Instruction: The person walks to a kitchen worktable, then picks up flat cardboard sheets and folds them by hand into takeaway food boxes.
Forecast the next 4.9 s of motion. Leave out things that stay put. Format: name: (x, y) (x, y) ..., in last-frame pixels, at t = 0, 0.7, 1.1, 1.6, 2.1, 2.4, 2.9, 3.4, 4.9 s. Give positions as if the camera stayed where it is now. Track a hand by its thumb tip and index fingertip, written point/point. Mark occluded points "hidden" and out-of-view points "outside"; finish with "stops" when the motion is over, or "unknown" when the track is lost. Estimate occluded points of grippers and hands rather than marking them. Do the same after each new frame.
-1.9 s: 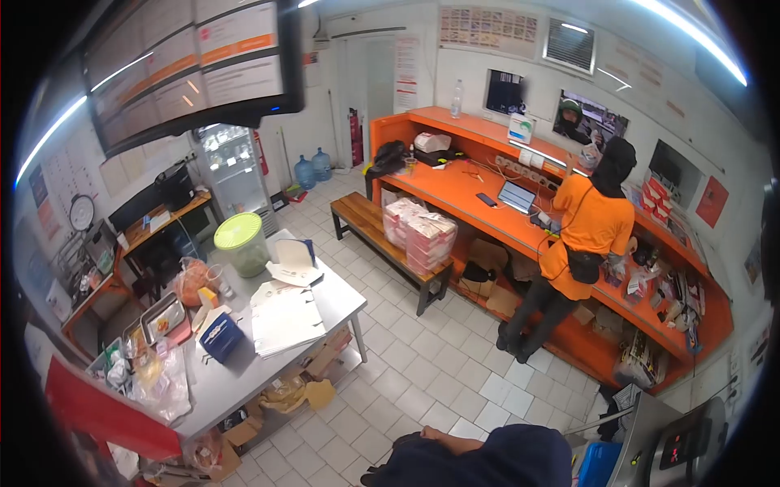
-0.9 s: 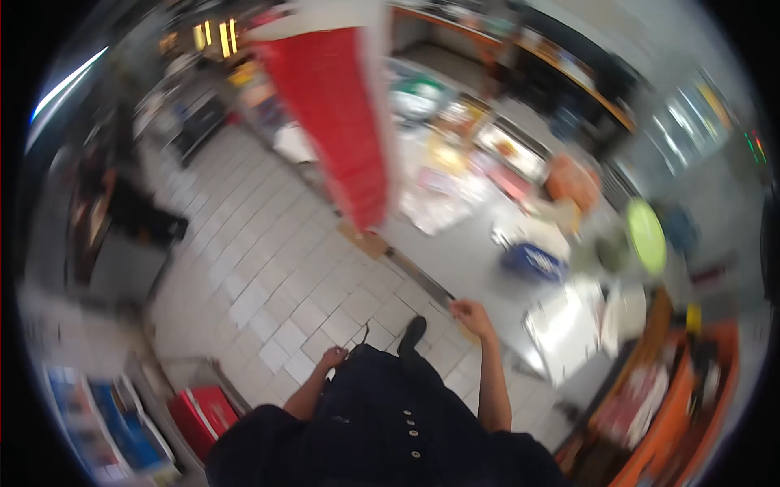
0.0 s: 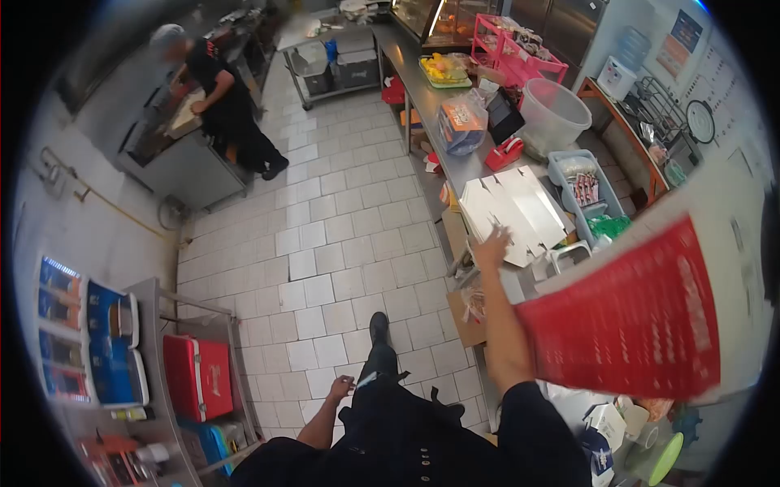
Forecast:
red and white cardboard takeaway box: (512, 214) (500, 168) (394, 172) (407, 189) (435, 205) (442, 232) (437, 202) (413, 215) (365, 197)
left hand: (354, 376)/(352, 378) (380, 228)/(389, 228) (348, 128)/(379, 141) (391, 157)/(401, 150) (372, 241)/(386, 226) (352, 218)/(382, 200) (357, 214)/(371, 191) (360, 216)/(377, 202) (332, 192)/(332, 166)
right hand: (473, 245)/(496, 226) (504, 197)/(511, 190) (428, 229)/(412, 215) (382, 269)/(385, 230) (421, 233)/(436, 220) (420, 212)/(423, 207) (410, 201)/(402, 193) (405, 227)/(404, 219) (361, 196)/(368, 187)

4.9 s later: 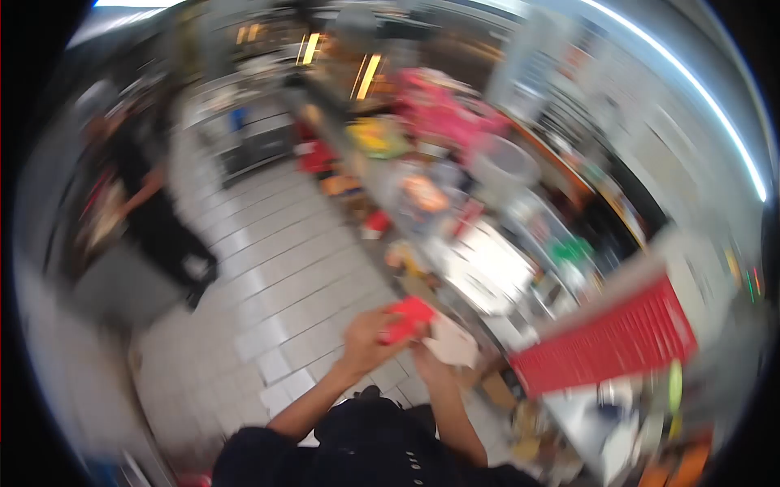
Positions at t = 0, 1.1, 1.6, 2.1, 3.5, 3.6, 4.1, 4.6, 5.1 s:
red and white cardboard takeaway box: (427, 329) (460, 336) (452, 337) (400, 303) (475, 328) (474, 327) (481, 333) (448, 363) (533, 316)
left hand: (409, 340)/(400, 315) (435, 335)/(423, 302) (424, 342)/(413, 323) (431, 342)/(428, 325) (463, 380)/(486, 356) (466, 380)/(487, 355) (467, 351)/(466, 320) (441, 323)/(455, 293) (492, 360)/(493, 260)
right hand: (422, 329)/(421, 317) (485, 336)/(488, 330) (470, 337)/(474, 331) (476, 323)/(453, 338) (513, 336)/(507, 327) (514, 338)/(509, 329) (504, 335)/(485, 325) (482, 354)/(483, 331) (585, 381)/(627, 318)

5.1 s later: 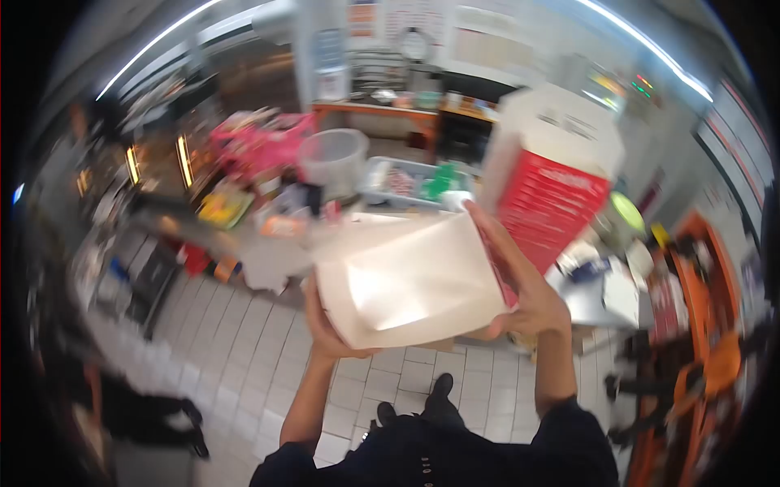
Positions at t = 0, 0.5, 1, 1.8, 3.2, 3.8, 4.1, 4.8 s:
red and white cardboard takeaway box: (408, 278) (586, 113) (572, 131) (572, 138) (567, 157) stops
red and white cardboard takeaway box: (378, 218) (378, 218) (378, 218) (378, 218) (378, 218) (378, 218) (384, 247) (411, 248)
left hand: (387, 347)/(327, 265) (565, 119)/(550, 107) (550, 135)/(534, 140) (542, 143)/(526, 148) (534, 143)/(538, 132) (384, 289)/(389, 269) (374, 283)/(382, 272) (399, 293)/(402, 275)
right hand: (481, 312)/(485, 224) (633, 149)/(625, 137) (616, 154)/(607, 156) (612, 175)/(621, 191) (620, 178)/(607, 178) (519, 298)/(510, 291) (463, 300)/(459, 299) (410, 268)/(411, 265)

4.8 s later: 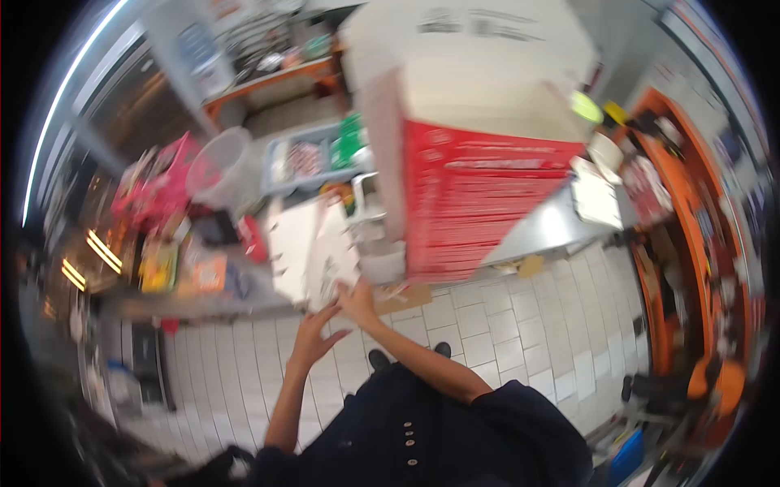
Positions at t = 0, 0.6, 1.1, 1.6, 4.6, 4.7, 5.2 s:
red and white cardboard takeaway box: (330, 253) (368, 313) (364, 316) (371, 263) (332, 327) (313, 315) (328, 314)
left hand: (332, 323)/(326, 303) (293, 310)/(291, 300) (315, 329)/(306, 305) (318, 325)/(302, 305) (288, 328)/(266, 314) (291, 329)/(270, 313) (308, 336)/(293, 315)
right hand: (333, 287)/(335, 279) (395, 300)/(399, 288) (333, 284)/(313, 297) (313, 288)/(302, 299) (320, 289)/(323, 287) (322, 282)/(324, 308) (305, 295)/(315, 302)

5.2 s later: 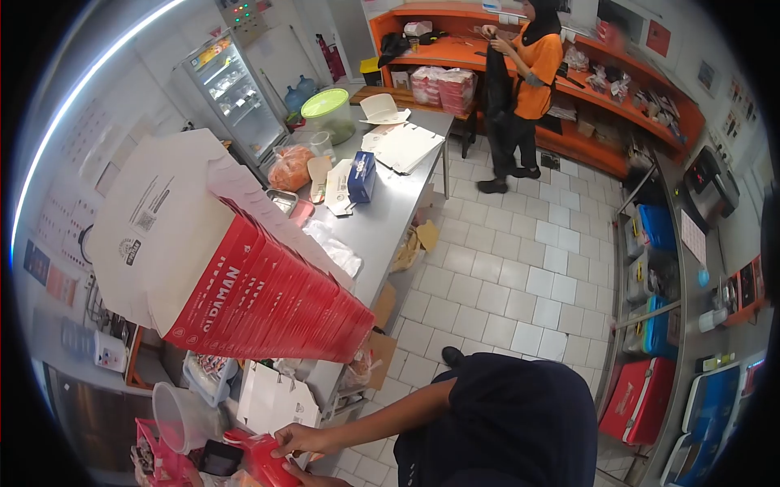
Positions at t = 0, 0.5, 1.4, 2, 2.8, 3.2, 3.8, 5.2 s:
red and white cardboard takeaway box: (268, 460) (292, 447) (286, 453) (253, 456) (141, 255) (144, 249) (150, 262) (152, 273)
left hand: (303, 474)/(285, 470) outside/(290, 483) (292, 472)/(274, 471) (283, 469)/(255, 469) (144, 336)/(125, 303) (148, 333)/(146, 309) (167, 342)/(163, 362) (182, 316)/(175, 313)
right hand: (273, 453)/(286, 451) (270, 441)/(270, 438) (280, 455)/(286, 455) (240, 439)/(209, 421) (204, 238)/(186, 158) (206, 225)/(210, 198) (222, 230)/(229, 218) (207, 262)/(196, 186)

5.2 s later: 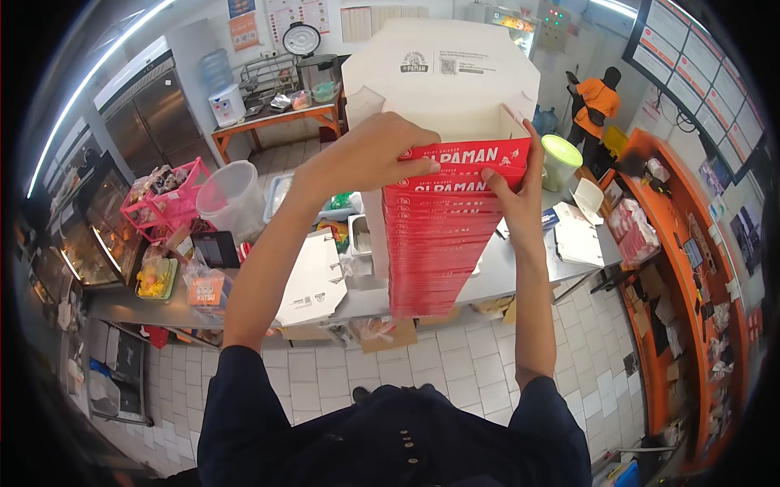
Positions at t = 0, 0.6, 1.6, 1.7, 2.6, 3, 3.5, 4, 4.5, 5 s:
red and white cardboard takeaway box: (453, 172) (455, 159) (552, 311) (529, 342) (491, 343) (350, 340) (339, 287) (387, 305) (465, 279) (477, 254)
red and white cardboard takeaway box: (448, 122) (456, 122) (556, 303) (534, 335) (494, 344) (342, 337) (339, 285) (387, 302) (465, 275) (478, 250)
tall stack of nested red takeaway boxes: (436, 241) (436, 241) (436, 241) (436, 241) (436, 241) (436, 241) (429, 241) (492, 238) (559, 214) (558, 185)
left hand: (434, 168)/(421, 158) (432, 131)/(438, 113) (523, 338)/(528, 334) (506, 360)/(510, 357) (469, 332)/(461, 320) (337, 330)/(339, 321) (366, 275)/(375, 271) (408, 286)/(415, 285) (481, 259)/(485, 259) (495, 236)/(496, 237)
right hand: (485, 168)/(522, 124) (482, 174)/(530, 135) (595, 339)/(573, 316) (572, 353)/(550, 344) (531, 327)/(518, 320) (482, 291)/(475, 286) (464, 272)/(451, 277) (498, 290)/(484, 293) (551, 264)/(534, 269) (546, 246)/(536, 251)

